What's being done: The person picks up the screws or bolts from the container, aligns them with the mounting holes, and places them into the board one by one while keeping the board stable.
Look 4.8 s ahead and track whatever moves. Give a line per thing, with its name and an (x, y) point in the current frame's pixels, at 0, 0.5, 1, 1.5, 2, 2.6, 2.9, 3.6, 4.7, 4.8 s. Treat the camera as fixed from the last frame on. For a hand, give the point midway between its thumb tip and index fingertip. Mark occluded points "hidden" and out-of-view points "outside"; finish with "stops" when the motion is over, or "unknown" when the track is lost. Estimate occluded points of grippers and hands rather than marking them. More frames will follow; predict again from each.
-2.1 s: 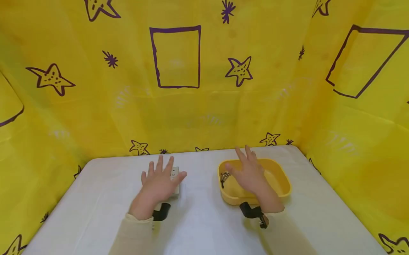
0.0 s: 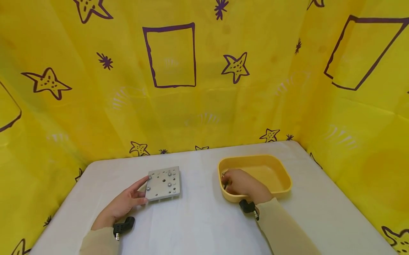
black screw: hidden hidden hidden (229, 151) (187, 168) (176, 187) stops
right hand: (223, 189) (222, 191) (225, 183) (225, 153) (184, 167) (172, 184) (172, 186) (177, 178) (227, 181) (226, 182)

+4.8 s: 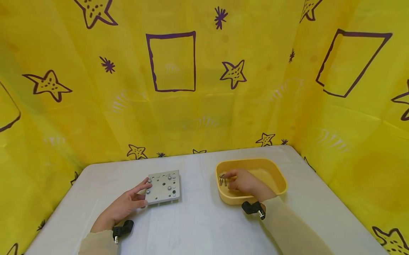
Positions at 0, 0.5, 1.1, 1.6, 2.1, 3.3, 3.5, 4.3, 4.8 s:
silver screw: hidden hidden hidden hidden hidden hidden (232, 167) (179, 175) (174, 179)
right hand: (224, 185) (223, 187) (223, 189) (223, 189) (223, 188) (229, 182) (227, 169) (174, 177) (171, 180)

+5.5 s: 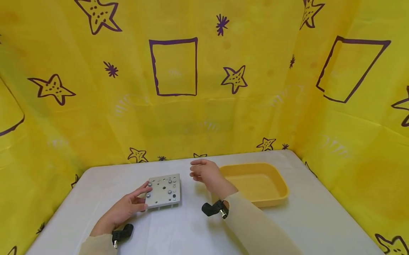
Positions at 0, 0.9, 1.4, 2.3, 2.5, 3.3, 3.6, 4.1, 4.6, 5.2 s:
silver screw: hidden hidden hidden hidden hidden (208, 175) (176, 182) (170, 196) (170, 199) (170, 200)
right hand: (188, 167) (223, 192) (223, 197) (223, 194) (224, 194) (203, 172) (174, 186) (163, 196) (163, 199) (193, 176)

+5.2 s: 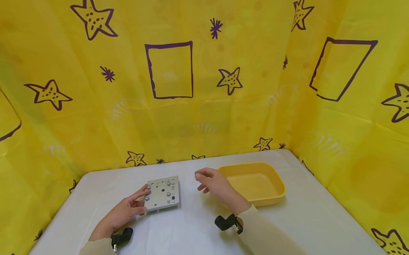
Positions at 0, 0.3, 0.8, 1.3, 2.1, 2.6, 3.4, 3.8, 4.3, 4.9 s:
silver screw: hidden hidden hidden hidden hidden (226, 185) (218, 171) (194, 179) (158, 196) (155, 202)
right hand: (191, 177) (215, 169) (218, 190) (219, 196) (220, 197) (223, 189) (215, 172) (189, 179) (154, 198) (150, 204)

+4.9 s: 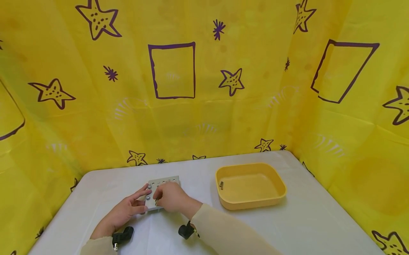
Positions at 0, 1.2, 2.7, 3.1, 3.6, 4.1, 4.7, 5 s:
silver screw: (156, 202) (164, 187) stops
silver screw: hidden hidden hidden hidden hidden hidden (226, 184) (231, 172)
right hand: (151, 203) (161, 188) (218, 171) (221, 190) (220, 191) (221, 193) (222, 190) (225, 177)

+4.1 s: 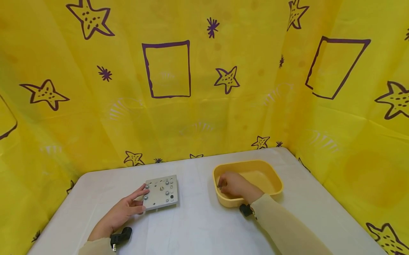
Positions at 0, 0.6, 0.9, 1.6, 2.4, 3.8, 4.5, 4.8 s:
silver screw: hidden (223, 182) (228, 170) (187, 163) (171, 177) stops
right hand: (219, 191) (219, 188) (222, 175) (183, 162) (167, 175) (213, 155) (217, 188) (217, 190)

